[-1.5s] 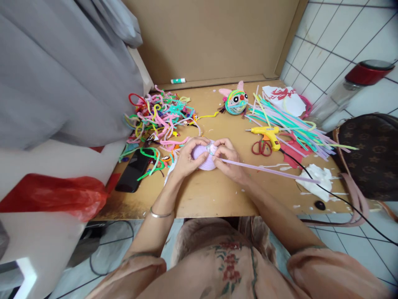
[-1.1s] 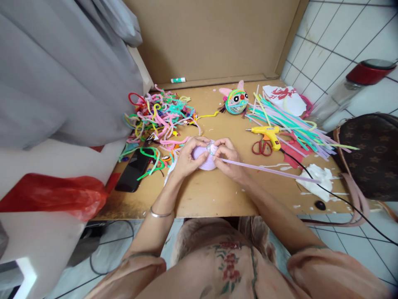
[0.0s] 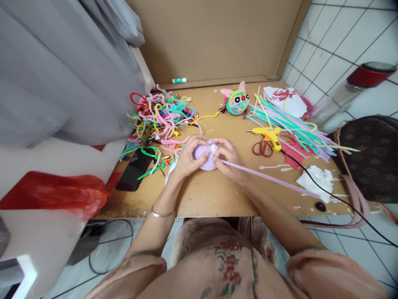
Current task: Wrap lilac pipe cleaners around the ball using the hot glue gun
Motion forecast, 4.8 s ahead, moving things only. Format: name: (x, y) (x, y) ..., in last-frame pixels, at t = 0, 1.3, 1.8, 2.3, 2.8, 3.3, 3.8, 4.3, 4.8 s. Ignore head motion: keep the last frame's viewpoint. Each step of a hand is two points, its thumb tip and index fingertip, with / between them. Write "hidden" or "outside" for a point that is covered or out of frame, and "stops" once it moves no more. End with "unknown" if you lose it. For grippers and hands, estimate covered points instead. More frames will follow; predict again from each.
long lilac pipe cleaner: (266, 177) (267, 174) (267, 174) (267, 174) (267, 173) (267, 173) (267, 171) (265, 166) (260, 169)
left hand: (210, 153)/(208, 147) (207, 153)/(207, 147) (207, 153)/(207, 149) (208, 154)/(207, 150) (209, 154)/(207, 149) (210, 155)/(210, 147) (214, 160)/(210, 143) (221, 165)/(214, 143) (219, 162)/(211, 147)

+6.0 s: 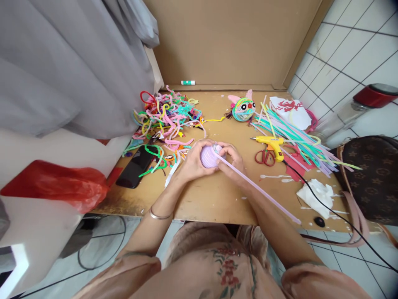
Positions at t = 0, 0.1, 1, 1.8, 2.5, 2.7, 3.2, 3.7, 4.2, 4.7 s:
long lilac pipe cleaner: (254, 185) (257, 187) (235, 137) (235, 127) (234, 123) (228, 120) (249, 137) (236, 141) (240, 157) (242, 161)
yellow hot glue gun: (271, 143) (271, 143) (271, 143) (272, 143) (266, 121) (245, 128) (236, 133) stops
left hand: (218, 168)/(213, 147) (219, 167)/(212, 146) (211, 162)/(205, 141) (210, 162)/(205, 142) (210, 163)/(205, 142) (209, 163)/(205, 143) (209, 166)/(206, 144) (207, 166)/(207, 144) stops
right hand: (217, 161)/(220, 158) (217, 161)/(220, 157) (212, 158)/(215, 146) (266, 145)/(281, 146) (258, 129)/(267, 128) (241, 135)/(250, 135) (238, 142)/(243, 142) stops

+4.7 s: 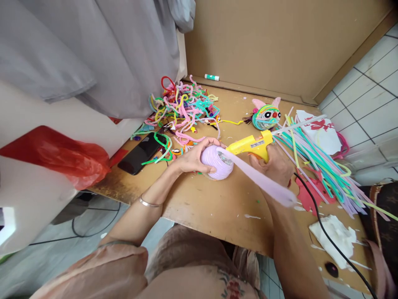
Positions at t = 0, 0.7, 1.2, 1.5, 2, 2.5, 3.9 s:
long lilac pipe cleaner: (255, 175) (258, 183) (257, 184) (252, 177) (253, 187) (250, 184) (231, 161)
yellow hot glue gun: (253, 145) (253, 145) (252, 146) (253, 144) (251, 145) (253, 144) (277, 161)
right hand: (253, 154)/(258, 156) (254, 154)/(258, 156) (254, 155)/(257, 157) (256, 154)/(258, 156) (253, 155)/(255, 155) (254, 155)/(256, 155) (226, 158)/(231, 132)

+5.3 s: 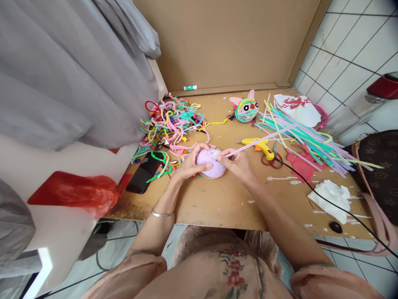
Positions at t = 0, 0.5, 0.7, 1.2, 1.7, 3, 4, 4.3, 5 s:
lilac wrapped ball: (211, 164) (211, 164) (211, 163) (212, 163) (212, 163) (212, 162) (214, 162) (215, 162) (207, 156)
long lilac pipe cleaner: (255, 143) (257, 143) (258, 144) (259, 144) (258, 144) (258, 145) (260, 145) (261, 148) (232, 148)
left hand: (212, 167)/(208, 152) (212, 164)/(207, 153) (212, 163)/(208, 154) (214, 162)/(208, 153) (216, 162)/(208, 153) (222, 170)/(209, 151) (225, 175)/(215, 152) (224, 174)/(215, 153) (214, 164)/(203, 145)
right hand: (218, 158)/(220, 160) (217, 159)/(218, 161) (217, 159)/(218, 162) (217, 160)/(218, 163) (217, 160)/(218, 162) (218, 156)/(219, 159) (217, 156)/(218, 159) (217, 156)/(218, 159) (217, 157)/(218, 152)

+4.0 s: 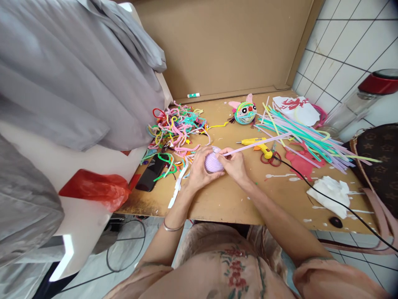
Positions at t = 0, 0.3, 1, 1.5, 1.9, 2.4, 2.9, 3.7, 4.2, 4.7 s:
lilac wrapped ball: (215, 161) (215, 161) (208, 156) (207, 158) stops
long lilac pipe cleaner: (256, 144) (257, 146) (231, 147) (221, 151) (217, 154) (208, 142) (213, 149) (200, 158) (201, 158) (197, 159)
yellow hot glue gun: (258, 145) (258, 145) (258, 145) (258, 145) (258, 145) (258, 145) (257, 143) (240, 133) (235, 135) (235, 136)
left hand: (225, 173)/(215, 152) (225, 172)/(215, 152) (214, 163)/(204, 146) (213, 163)/(203, 147) (213, 166)/(206, 149) (212, 164)/(207, 147) (212, 166)/(211, 148) (208, 168)/(211, 146) stops
right hand: (217, 155)/(218, 158) (217, 155)/(218, 158) (217, 156)/(218, 151) (218, 156)/(218, 152) (218, 157)/(218, 153) (225, 149)/(224, 148) (255, 147)/(267, 144) (241, 143)/(249, 135) (238, 145)/(245, 135) (239, 144)/(243, 134)

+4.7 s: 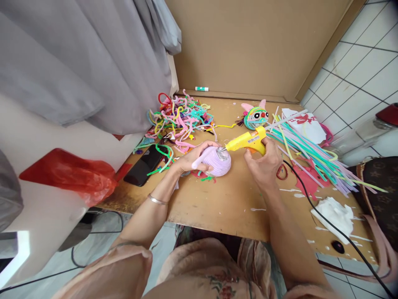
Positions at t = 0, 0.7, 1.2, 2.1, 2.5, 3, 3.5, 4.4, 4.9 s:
long lilac pipe cleaner: (201, 159) (201, 161) (201, 162) (205, 163) stops

